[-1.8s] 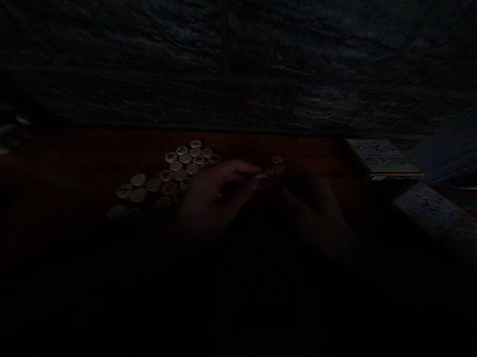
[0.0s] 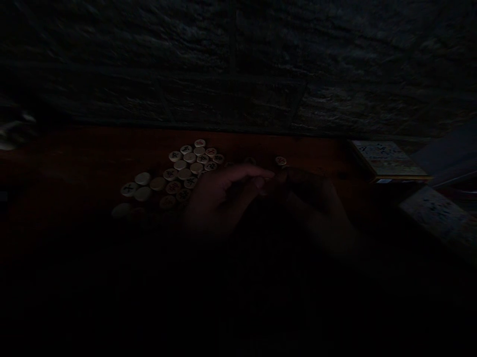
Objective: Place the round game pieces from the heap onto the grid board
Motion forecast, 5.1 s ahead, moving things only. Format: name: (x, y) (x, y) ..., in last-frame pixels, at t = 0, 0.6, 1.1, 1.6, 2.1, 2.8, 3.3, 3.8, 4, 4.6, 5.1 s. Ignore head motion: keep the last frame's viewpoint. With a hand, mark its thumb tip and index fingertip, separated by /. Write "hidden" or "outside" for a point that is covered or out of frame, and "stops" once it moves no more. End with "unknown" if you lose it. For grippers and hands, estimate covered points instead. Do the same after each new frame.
left hand: (266, 178)/(277, 177) (266, 197)/(282, 180) (270, 196)/(279, 183) (272, 192)/(276, 186) (270, 183)/(276, 187) (259, 183)/(274, 185) stops
right hand: (261, 184)/(265, 196) (262, 185)/(267, 201) (262, 183)/(267, 201) (267, 174)/(268, 200) (263, 179)/(266, 202) (257, 189)/(260, 204) stops

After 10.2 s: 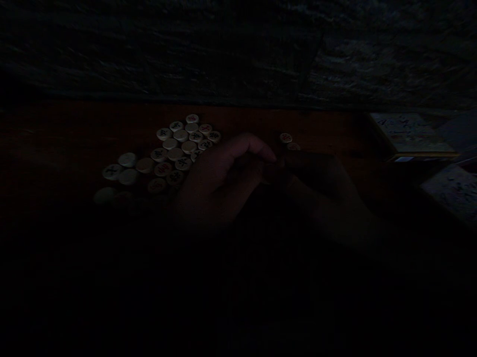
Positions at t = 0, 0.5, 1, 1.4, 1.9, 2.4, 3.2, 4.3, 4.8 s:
right hand: (256, 169)/(263, 190) (257, 172)/(264, 191) (257, 171)/(260, 190) (257, 171)/(264, 191) (258, 172)/(262, 190) (263, 174)/(265, 189) stops

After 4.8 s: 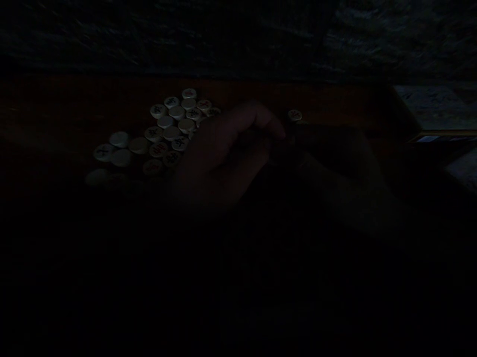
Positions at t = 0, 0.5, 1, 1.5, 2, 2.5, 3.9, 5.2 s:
round wooden game piece with red character: (277, 152) (277, 151) (277, 151) (278, 150) (278, 150) (277, 148) (278, 149) (284, 137)
left hand: (269, 138)/(288, 141) (268, 138)/(289, 144) (268, 140)/(287, 143) (273, 138)/(289, 144) (269, 140)/(287, 143) (275, 139)/(285, 145) (277, 144)/(287, 141) (276, 131)/(291, 127)
right hand: (274, 150)/(273, 170) (272, 150)/(273, 171) (266, 150)/(271, 170) (266, 148)/(269, 169) (265, 147)/(268, 170) (266, 144)/(268, 169) (275, 140)/(277, 165) (268, 147)/(275, 147)

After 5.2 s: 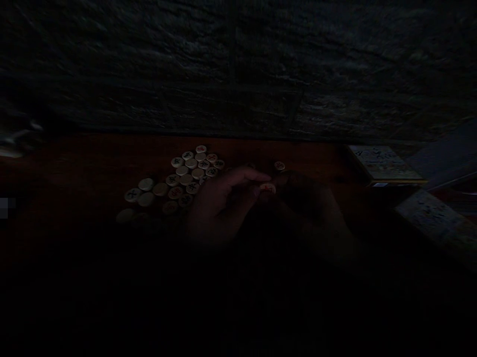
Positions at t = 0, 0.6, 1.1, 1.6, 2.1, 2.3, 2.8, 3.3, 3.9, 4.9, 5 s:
left hand: (263, 185)/(273, 182) (271, 197)/(275, 186) (261, 185)/(273, 187) (270, 197)/(274, 189) (264, 184)/(272, 184) (259, 183)/(273, 188) (272, 191)/(271, 186) (266, 190)/(266, 183) (271, 193)/(273, 183) (263, 183)/(267, 190) (263, 182)/(267, 191)
right hand: (257, 198)/(263, 195) (267, 182)/(267, 200) (255, 203)/(264, 197) (264, 186)/(270, 200) (259, 197)/(263, 196) (258, 200)/(264, 198) (273, 180)/(271, 199) (271, 182)/(270, 195) (259, 192)/(267, 195) (254, 202)/(259, 198) (256, 197)/(260, 197)

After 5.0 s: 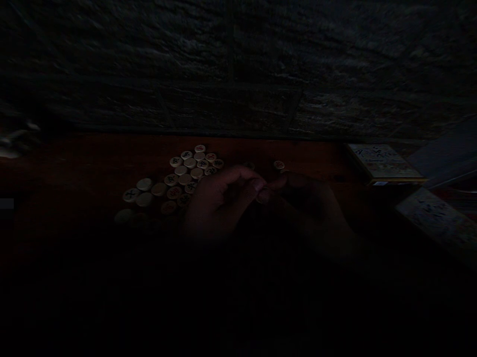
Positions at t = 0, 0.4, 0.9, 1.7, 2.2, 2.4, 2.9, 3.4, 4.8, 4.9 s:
left hand: (263, 181)/(266, 190) (269, 197)/(270, 187) (269, 199)/(274, 196) (269, 189)/(273, 185) (272, 193)/(271, 179) (272, 195)/(276, 180) (268, 185)/(265, 176) (273, 191)/(261, 174) (272, 187)/(275, 197) (272, 187)/(275, 198)
right hand: (255, 196)/(260, 197) (264, 183)/(267, 197) (257, 194)/(264, 201) (270, 183)/(268, 197) (270, 182)/(265, 188) (266, 182)/(265, 193) (263, 193)/(262, 180) (260, 202)/(258, 182) (258, 207)/(258, 182) (258, 208)/(259, 182)

